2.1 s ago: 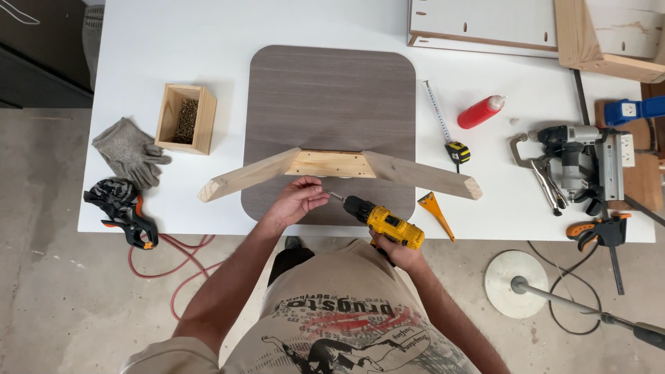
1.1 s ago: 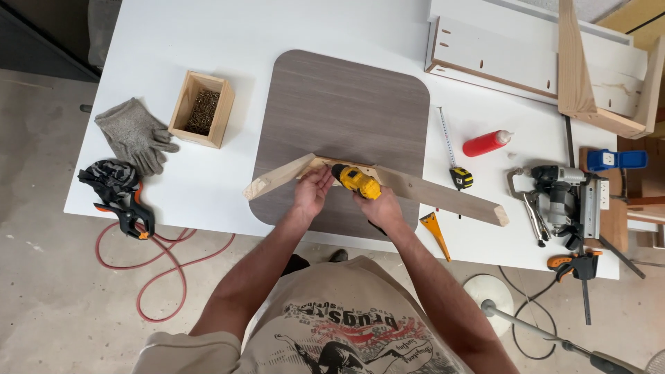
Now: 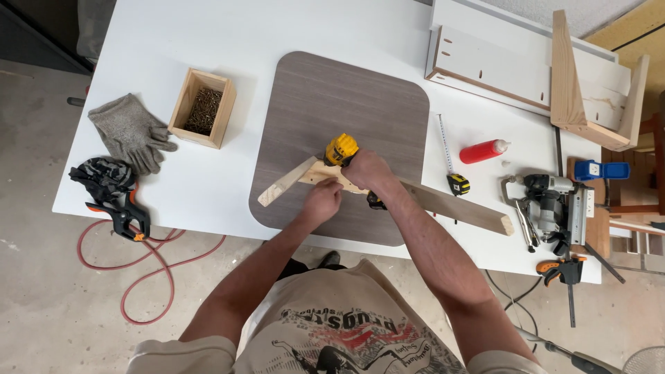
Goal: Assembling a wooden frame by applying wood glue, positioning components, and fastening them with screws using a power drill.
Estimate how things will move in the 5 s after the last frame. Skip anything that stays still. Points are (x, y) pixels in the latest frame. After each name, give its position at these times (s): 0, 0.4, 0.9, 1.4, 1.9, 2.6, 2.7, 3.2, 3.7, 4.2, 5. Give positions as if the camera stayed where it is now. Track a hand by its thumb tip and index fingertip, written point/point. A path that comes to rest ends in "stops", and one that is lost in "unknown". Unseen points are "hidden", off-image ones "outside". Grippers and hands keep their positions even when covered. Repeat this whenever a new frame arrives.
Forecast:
yellow cordless drill: (342, 151) (343, 150) (343, 149) (339, 149) (397, 192) (392, 172) (389, 166) (388, 159) (385, 183) (441, 283) (514, 240)
left hand: (341, 191)/(344, 190) (345, 201)/(338, 178) (345, 203)/(339, 177) (345, 204)/(339, 177) (353, 199)/(351, 177) (357, 200)/(361, 176) (357, 199)/(361, 175) (353, 196)/(361, 175) (355, 196)/(360, 174) (364, 195)/(365, 174) (323, 192)/(323, 185)
right hand: (341, 170)/(354, 179) (345, 168)/(356, 177) (347, 165)/(355, 171) (346, 168)/(353, 174) (386, 206)/(388, 219) (381, 184)/(386, 199) (378, 182)/(384, 196) (380, 179)/(384, 190) (377, 196)/(377, 210) (424, 278)/(426, 282) (497, 234)/(499, 233)

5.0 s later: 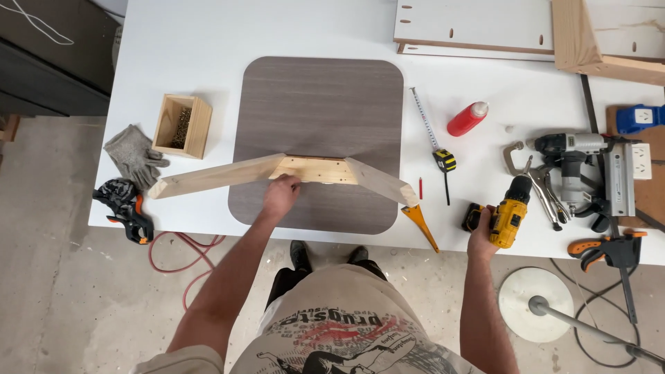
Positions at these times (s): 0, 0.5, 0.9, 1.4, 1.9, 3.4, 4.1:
gray-brown rounded tabletop: (318, 141) (318, 141) (318, 141) (321, 144) (319, 143) (246, 133) (124, 47)
U-shaped wooden leg frame: (314, 169) (314, 169) (314, 169) (317, 171) (316, 168) (223, 120) outside
orange plastic scraper: (419, 222) (419, 218) (441, 210) stops
left hand: (298, 187)/(299, 181) (238, 219)/(236, 227) (229, 218)/(229, 218) (242, 200)/(229, 198) (234, 191)/(222, 189) (183, 180)/(183, 173) outside
right hand: (487, 211)/(490, 209) (421, 235)/(433, 228) (434, 223)/(445, 222) (385, 206)/(402, 209) (392, 198)/(399, 204) (369, 105)/(365, 97) (319, 80)/(318, 78)

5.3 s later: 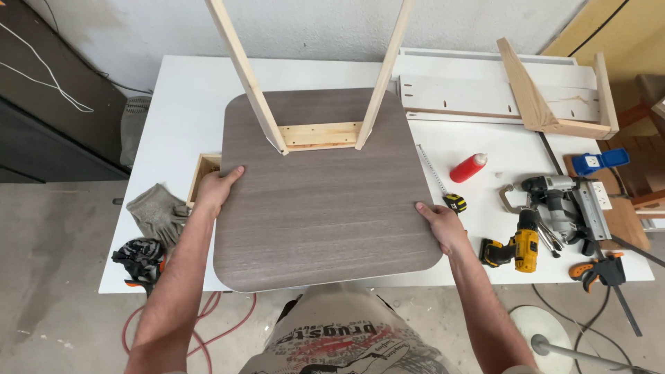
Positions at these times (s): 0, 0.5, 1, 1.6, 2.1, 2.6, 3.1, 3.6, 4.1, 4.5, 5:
gray-brown rounded tabletop: (324, 184) (334, 200) (338, 187) (335, 187) (337, 188) (337, 189) stops
U-shaped wooden leg frame: (321, 136) (332, 158) (337, 151) (335, 152) (336, 157) stops
left hand: (249, 166)/(236, 176) (267, 177)/(255, 189) (274, 166)/(261, 180) (274, 171)/(259, 181) (280, 182)/(262, 185) (277, 185)/(263, 188) (347, 219)/(328, 193) (324, 218)/(306, 195) (334, 257)/(326, 232) (324, 216)/(345, 215) (349, 236)/(334, 219)
right hand: (414, 203)/(421, 209) (413, 213)/(422, 221) (413, 201)/(421, 210) (404, 207)/(417, 214) (401, 214)/(417, 222) (398, 214)/(416, 221) (407, 233)/(418, 223) (410, 232)/(418, 223) (339, 220)/(312, 235) (322, 264)/(329, 215) (556, 139)/(547, 149)

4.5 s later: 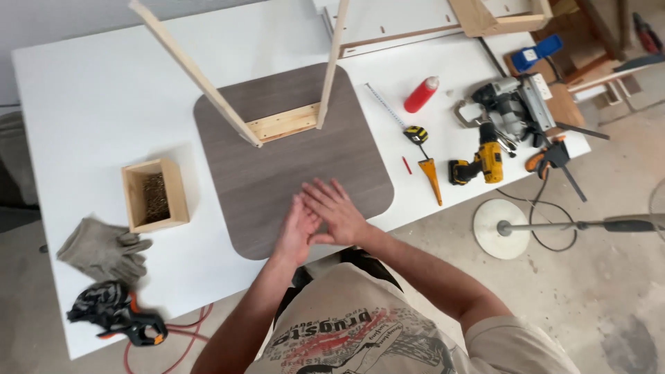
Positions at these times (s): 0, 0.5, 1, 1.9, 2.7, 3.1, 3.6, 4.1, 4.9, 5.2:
U-shaped wooden leg frame: (513, 23) (513, 23) (521, 17) (538, 23) (372, 193) (357, 209) (341, 196) (314, 188) (309, 196) (309, 190)
left hand: (294, 198)/(315, 187) (324, 204)/(303, 190) (324, 214)/(292, 208) (325, 219)/(295, 201) (337, 199)/(336, 195) (346, 195)/(344, 195) (329, 191)/(325, 186) (308, 199)/(297, 195) (307, 203)/(305, 210) (303, 195)/(303, 205)
right hand: (309, 249)/(300, 195) (504, 44)/(496, 56) outside/(514, 22) (532, 21)/(524, 18) (381, 182)/(351, 188) (365, 208)/(348, 211) (376, 185)/(366, 201) (369, 219)/(371, 197) (353, 191)/(364, 175) (354, 185)/(363, 175)

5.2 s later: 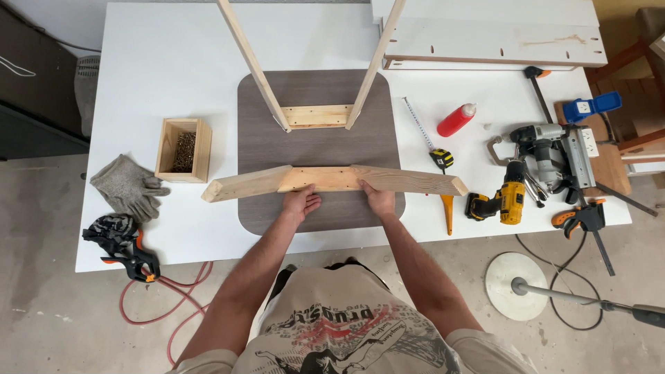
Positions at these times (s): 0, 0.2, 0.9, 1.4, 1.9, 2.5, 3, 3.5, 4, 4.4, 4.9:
yellow and black tape measure: (442, 159) (442, 159) (442, 159) (442, 159) (442, 159) (438, 158) (429, 231) (362, 274) (356, 266) (353, 265) (352, 261)
left hand: (314, 181)/(312, 192) (314, 181)/(311, 193) (298, 222)/(298, 226) (322, 189)/(328, 179) (319, 186)/(326, 178) (322, 190)/(329, 177) (321, 194)/(330, 177) (321, 197)/(326, 179) (318, 196)/(325, 180) stops
right hand: (364, 184)/(377, 178) (364, 180)/(375, 174) (359, 179)/(369, 178) (361, 182)/(371, 183) (361, 186)/(367, 185) (435, 163)/(446, 153) (423, 228)/(437, 218) (353, 275)/(365, 263) (350, 266)/(362, 255) (347, 265)/(360, 254) (346, 262)/(358, 252)

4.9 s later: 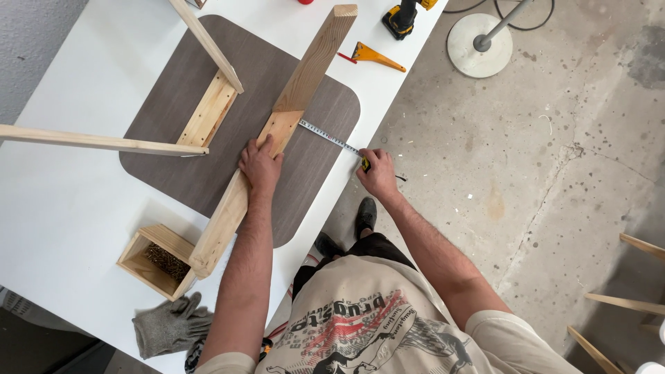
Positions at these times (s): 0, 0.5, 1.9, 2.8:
yellow and black tape measure: (366, 163) (364, 168) (335, 219) (365, 160)
right hand: (363, 169)/(361, 152) (361, 174)/(360, 157) (330, 226)/(326, 217) (361, 166)/(360, 150)

